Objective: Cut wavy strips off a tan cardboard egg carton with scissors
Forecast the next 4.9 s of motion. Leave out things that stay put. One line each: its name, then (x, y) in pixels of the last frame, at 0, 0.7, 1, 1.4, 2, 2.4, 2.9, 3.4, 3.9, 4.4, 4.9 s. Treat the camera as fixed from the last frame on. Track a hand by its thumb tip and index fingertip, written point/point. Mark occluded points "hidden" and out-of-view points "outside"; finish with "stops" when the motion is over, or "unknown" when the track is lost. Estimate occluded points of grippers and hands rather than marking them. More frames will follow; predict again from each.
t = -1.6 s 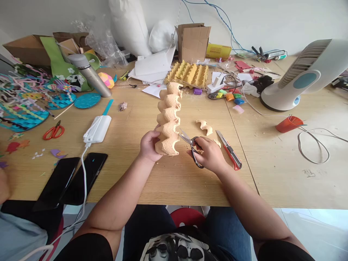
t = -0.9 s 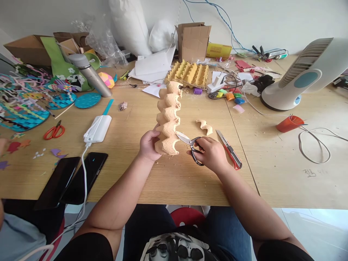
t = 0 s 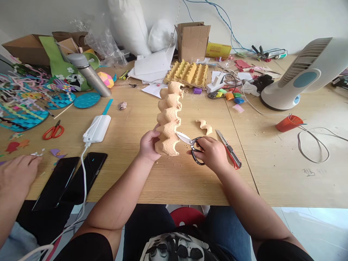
tan cardboard egg carton section: (169, 119) (169, 119) (171, 119) (167, 112) (156, 100) (154, 99) (154, 99) (155, 99) (159, 101) (161, 101) (166, 107)
black-handled scissors: (192, 143) (195, 142) (197, 138) (196, 138) (191, 140) (191, 139) (191, 139) (192, 139) (193, 139) (195, 139) (198, 138)
left hand: (160, 131)/(167, 118) (161, 130)/(167, 118) (162, 132)/(166, 116) (167, 136)/(161, 112) (172, 135)/(157, 112) (174, 137)/(157, 113) (173, 138)/(154, 113) (175, 139)/(155, 115) (174, 138)/(156, 113) (174, 139)/(158, 114) (176, 135)/(162, 113)
right hand: (187, 149)/(199, 150) (190, 146)/(203, 151) (192, 144)/(203, 147) (191, 144)/(197, 144) (191, 149)/(195, 150) (190, 147)/(196, 151) (189, 147)/(196, 151) (187, 147)/(198, 152) (188, 147)/(201, 151) (190, 145)/(200, 143) (193, 140)/(191, 141)

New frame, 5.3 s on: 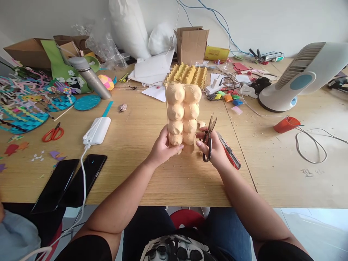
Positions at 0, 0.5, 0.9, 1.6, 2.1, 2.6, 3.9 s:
tan cardboard egg carton section: (183, 116) (197, 158) (192, 151) (193, 142) (192, 142) (196, 149) (170, 124)
black-handled scissors: (209, 135) (210, 133) (216, 132) (223, 131) (222, 131) (217, 131) (199, 138)
left hand: (183, 146)/(177, 124) (180, 145)/(186, 136) (178, 142)/(186, 129) (184, 149)/(188, 134) (184, 149)/(188, 138) (180, 144)/(183, 130) (171, 133)/(169, 123)
right hand: (198, 141)/(201, 130) (201, 138)/(199, 133) (201, 139)/(206, 129) (205, 136)/(213, 126) (204, 136)/(212, 126) (203, 136)/(207, 128) (192, 142)/(195, 132)

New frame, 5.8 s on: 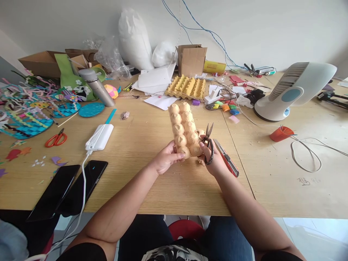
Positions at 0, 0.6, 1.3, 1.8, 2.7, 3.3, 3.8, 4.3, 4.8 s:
tan cardboard egg carton section: (185, 130) (159, 117) (157, 116) (159, 116) (170, 123) (172, 125) (172, 124) stops
left hand: (185, 154)/(185, 141) (172, 139)/(168, 130) (170, 137)/(166, 130) (169, 138)/(166, 129) (168, 137)/(168, 132) (171, 139)/(171, 134) (171, 139)/(171, 134) (172, 140)/(172, 134) (173, 142)/(173, 133)

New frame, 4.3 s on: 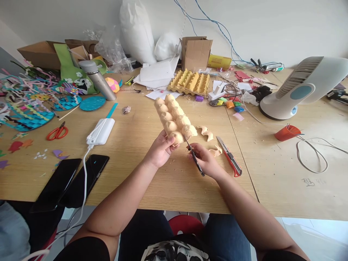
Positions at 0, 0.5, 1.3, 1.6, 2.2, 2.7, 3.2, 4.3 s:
right hand: (186, 158)/(188, 150) (187, 156)/(187, 150) (186, 156)/(190, 154) (187, 157)/(190, 154) (186, 156)/(188, 153) (187, 157)/(188, 153) (187, 157)/(189, 154) (188, 157)/(193, 158)

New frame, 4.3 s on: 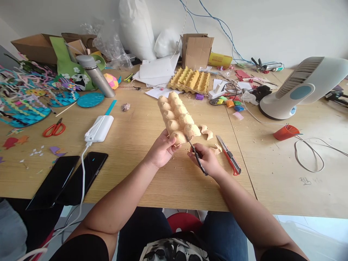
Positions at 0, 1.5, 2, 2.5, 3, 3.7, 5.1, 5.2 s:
tan cardboard egg carton section: (178, 118) (175, 117) (176, 118) (177, 118) (170, 111) (172, 108) (187, 120) (187, 120)
black-handled scissors: (195, 152) (194, 151) (194, 151) (194, 151) (193, 151) (215, 136) (210, 140) (210, 140)
left hand: (177, 136)/(176, 129) (173, 132)/(172, 127) (171, 131)/(172, 127) (170, 132)/(172, 127) (172, 135)/(171, 124) (178, 141)/(176, 124) (188, 149)/(186, 133) (188, 150)/(187, 134)
right hand: (188, 156)/(193, 156) (186, 156)/(189, 154) (186, 157)/(189, 154) (186, 157)/(191, 156) (187, 157)/(189, 153) (202, 142)/(205, 137) (197, 146)/(202, 140) (197, 145)/(202, 140)

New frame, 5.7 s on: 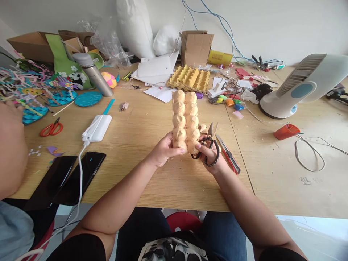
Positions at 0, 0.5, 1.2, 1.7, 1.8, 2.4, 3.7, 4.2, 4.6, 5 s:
tan cardboard egg carton section: (185, 121) (185, 120) (166, 113) (169, 114) (168, 114) (163, 105) (176, 120) (176, 120) (169, 113) (175, 118)
black-handled scissors: (210, 139) (210, 139) (192, 151) (193, 153) (193, 153) (193, 153) (192, 152) stops
left hand: (185, 150)/(186, 133) (185, 149)/(186, 133) (170, 130)/(169, 125) (171, 130)/(170, 126) (171, 131)/(169, 126) (174, 135)/(170, 125) (169, 128)/(172, 127) (169, 129)/(172, 128) (171, 132)/(171, 125) (170, 130)/(174, 128)
right hand: (197, 144)/(201, 140) (196, 145)/(201, 139) (186, 156)/(189, 155) (186, 157)/(189, 159) (186, 156)/(189, 159) (185, 155)/(191, 158) (184, 158)/(187, 157) (185, 157)/(188, 155) (185, 156)/(188, 152) (185, 157)/(187, 151)

